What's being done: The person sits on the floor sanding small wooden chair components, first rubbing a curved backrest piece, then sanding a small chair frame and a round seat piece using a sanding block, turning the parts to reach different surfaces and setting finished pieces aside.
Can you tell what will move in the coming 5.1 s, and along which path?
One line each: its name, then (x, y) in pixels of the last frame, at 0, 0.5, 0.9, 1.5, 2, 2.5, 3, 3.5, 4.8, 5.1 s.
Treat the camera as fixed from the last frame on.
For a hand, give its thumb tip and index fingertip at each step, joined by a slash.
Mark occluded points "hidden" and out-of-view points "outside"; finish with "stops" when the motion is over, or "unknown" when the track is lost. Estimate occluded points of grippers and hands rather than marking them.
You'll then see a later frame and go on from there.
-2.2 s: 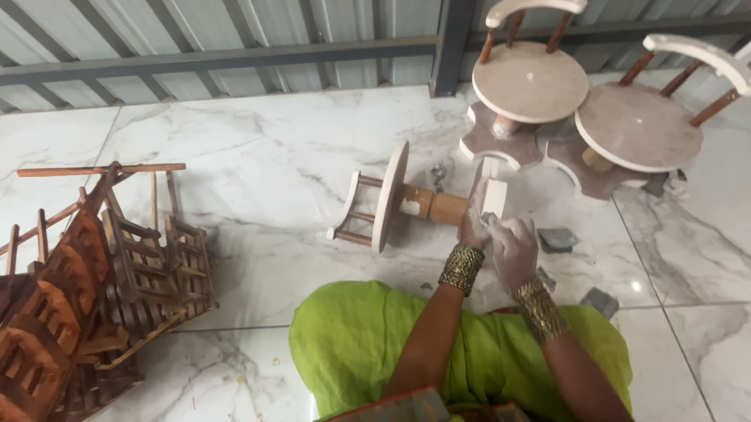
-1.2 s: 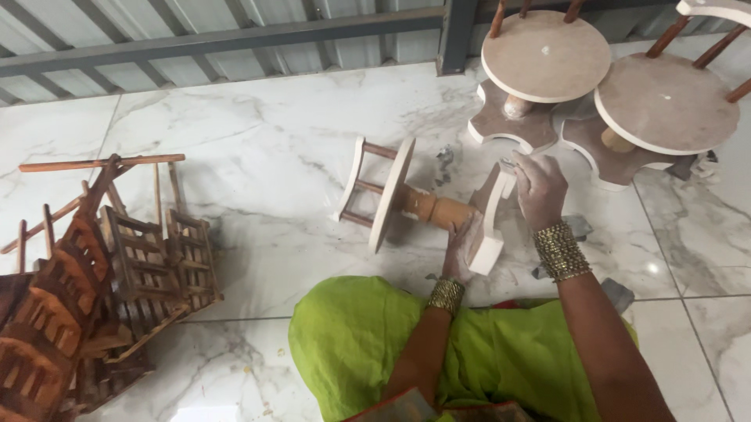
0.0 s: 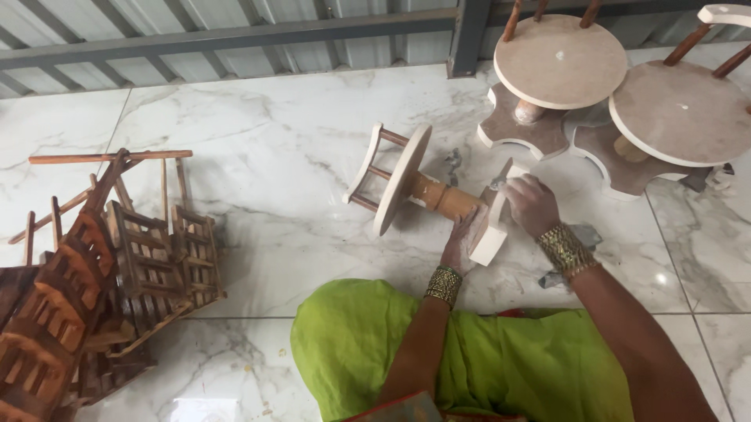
small wooden pedestal chair: (429, 191) (426, 191) (429, 192) (430, 190) (429, 192) (432, 194) (435, 194) (423, 181) (423, 175) (419, 180)
small grey sandpaper piece: (501, 183) (489, 192) (489, 225) (491, 204) (494, 225) (546, 154) (538, 154) (500, 171) (489, 190) (503, 167)
left hand: (488, 242)/(487, 200) (493, 241)/(483, 198) (492, 245)/(482, 204) (494, 244)/(483, 203) (492, 248)/(483, 205) (498, 265)/(477, 215) (502, 243)/(487, 210) (505, 231)/(467, 193) (496, 202)/(486, 164) (495, 210)/(480, 179)
right hand: (509, 197)/(500, 188) (497, 196)/(490, 191) (502, 225)/(498, 218) (509, 206)/(502, 203) (498, 231)/(493, 226) (539, 146)/(538, 140) (539, 137)/(534, 134) (510, 165)/(512, 156) (503, 183)/(494, 178) (510, 173)/(505, 168)

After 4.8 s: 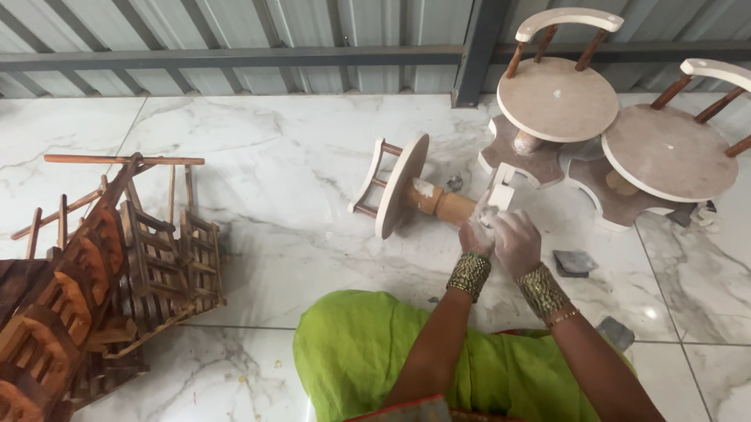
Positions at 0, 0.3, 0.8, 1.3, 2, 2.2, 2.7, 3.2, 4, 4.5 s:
small wooden pedestal chair: (427, 197) (423, 202) (420, 226) (420, 224) (435, 203) stops
small grey sandpaper piece: (490, 215) (503, 194) (485, 244) (528, 210) (494, 233) (509, 211) (544, 252) (512, 248) (519, 203) (518, 193)
left hand: (495, 226)/(487, 191) (494, 234)/(481, 204) (491, 295)/(471, 242) (487, 284)/(471, 238) (497, 255)/(483, 211) (497, 252)/(484, 209) (550, 164)/(529, 171) (529, 136)/(520, 162) (493, 167)/(516, 162) (492, 172)/(511, 167)
right hand: (504, 209)/(495, 203) (510, 199)/(506, 195) (492, 249)/(489, 244) (534, 215)/(531, 207) (499, 232)/(495, 224) (520, 216)/(516, 210) (543, 236)/(542, 233) (518, 220)/(512, 211) (526, 205)/(520, 194) (521, 197)/(514, 191)

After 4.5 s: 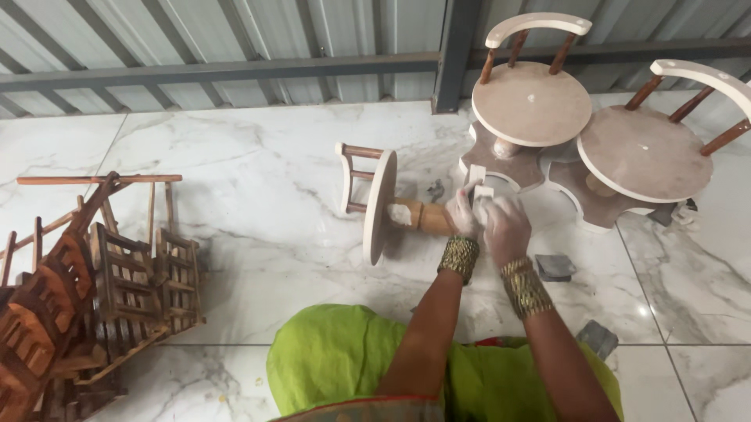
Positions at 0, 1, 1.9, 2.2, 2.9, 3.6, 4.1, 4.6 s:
small wooden pedestal chair: (408, 213) (410, 214) (412, 225) (406, 234) (412, 220) (411, 215) (409, 215) (417, 216)
small grey sandpaper piece: (485, 203) (495, 202) (503, 229) (486, 232) (480, 203) (488, 194) (478, 222) (498, 217)
left hand: (459, 182)/(480, 175) (458, 181)/(479, 176) (485, 226)/(473, 202) (492, 262)/(468, 234) (482, 266)/(468, 232) (481, 260)/(465, 231) (480, 261)/(463, 230) (487, 251)/(471, 221)
right hand: (488, 206)/(481, 200) (499, 205)/(495, 201) (498, 224)/(502, 221) (491, 233)/(486, 225) (486, 211)/(477, 205) (491, 201)/(485, 191) (489, 225)/(487, 221) (494, 219)/(500, 215)

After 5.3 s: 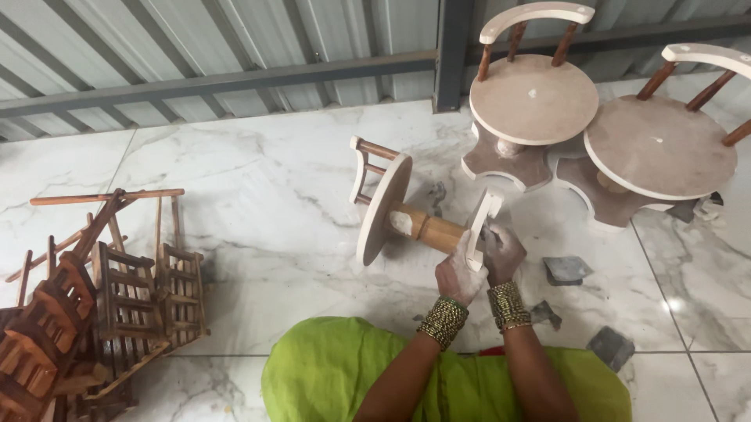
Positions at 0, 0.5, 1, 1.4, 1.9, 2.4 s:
small grey sandpaper piece: (490, 236) (491, 238) (468, 256) (466, 257) (521, 261) (514, 256)
left hand: (483, 267)/(467, 228) (482, 257)/(442, 221) (484, 265)/(444, 224) (483, 263)/(445, 227) (468, 220)/(448, 186) (392, 170)/(388, 169)
right hand: (488, 224)/(491, 220) (487, 224)/(486, 220) (477, 253)/(476, 250) (477, 256)/(476, 253) (522, 253)/(528, 248) (514, 253)/(510, 249)

